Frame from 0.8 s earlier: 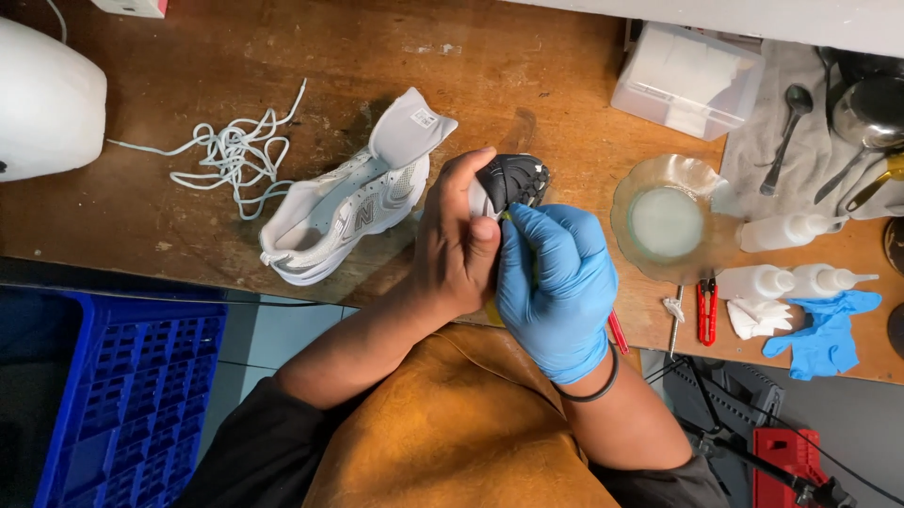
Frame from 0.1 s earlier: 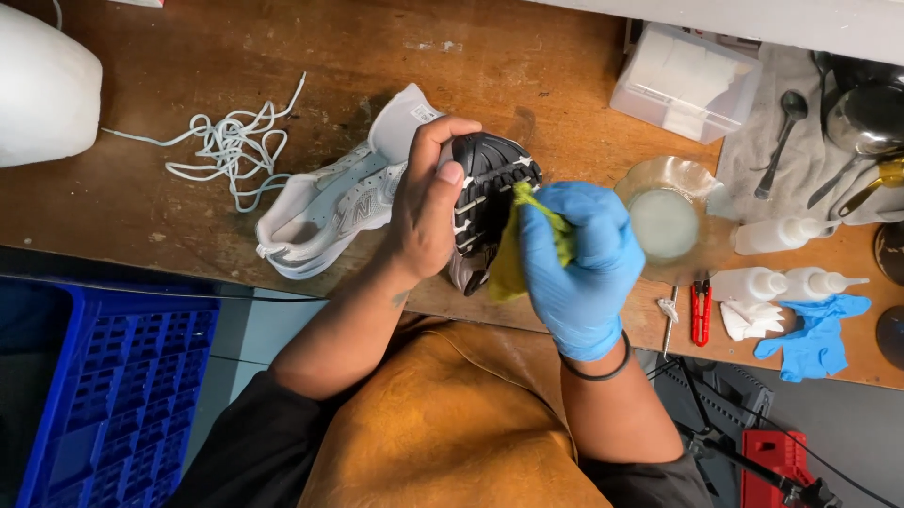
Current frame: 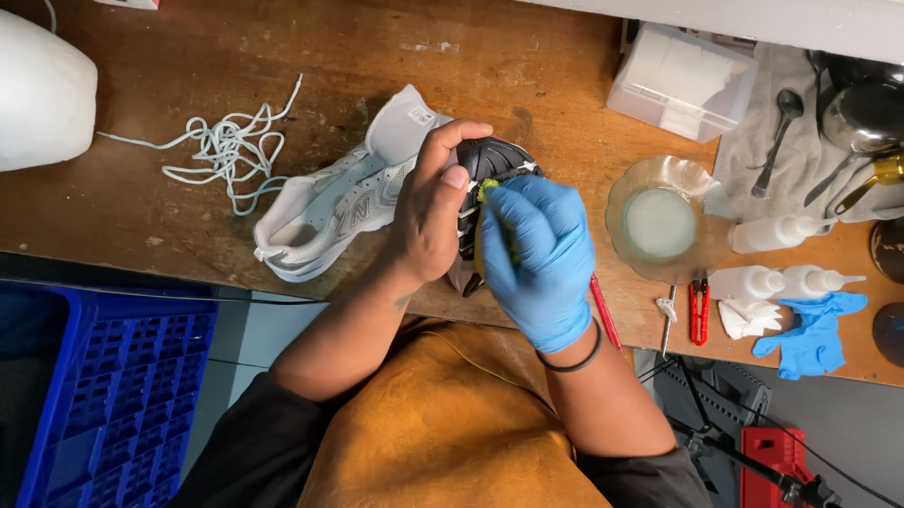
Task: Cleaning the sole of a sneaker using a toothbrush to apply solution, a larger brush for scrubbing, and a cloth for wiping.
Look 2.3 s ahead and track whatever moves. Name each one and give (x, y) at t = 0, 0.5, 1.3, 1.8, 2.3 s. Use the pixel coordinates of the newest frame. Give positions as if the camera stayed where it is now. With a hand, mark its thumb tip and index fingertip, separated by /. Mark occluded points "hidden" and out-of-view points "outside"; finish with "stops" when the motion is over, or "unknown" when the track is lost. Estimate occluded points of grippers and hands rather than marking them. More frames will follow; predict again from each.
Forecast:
sneaker with black sole: (483, 195) (490, 178) (487, 189) (484, 217) (487, 231)
yellow-green cloth: (487, 205) (493, 232) (471, 212) (519, 196) (520, 236)
left hand: (453, 169)/(483, 126) (457, 170)/(484, 127) (449, 184)/(480, 143) (448, 191)/(475, 154) (465, 221)/(494, 171)
right hand: (493, 205)/(492, 198) (496, 202)/(488, 197) (491, 215)/(474, 212) (524, 187)/(510, 185) (520, 188)/(522, 185)

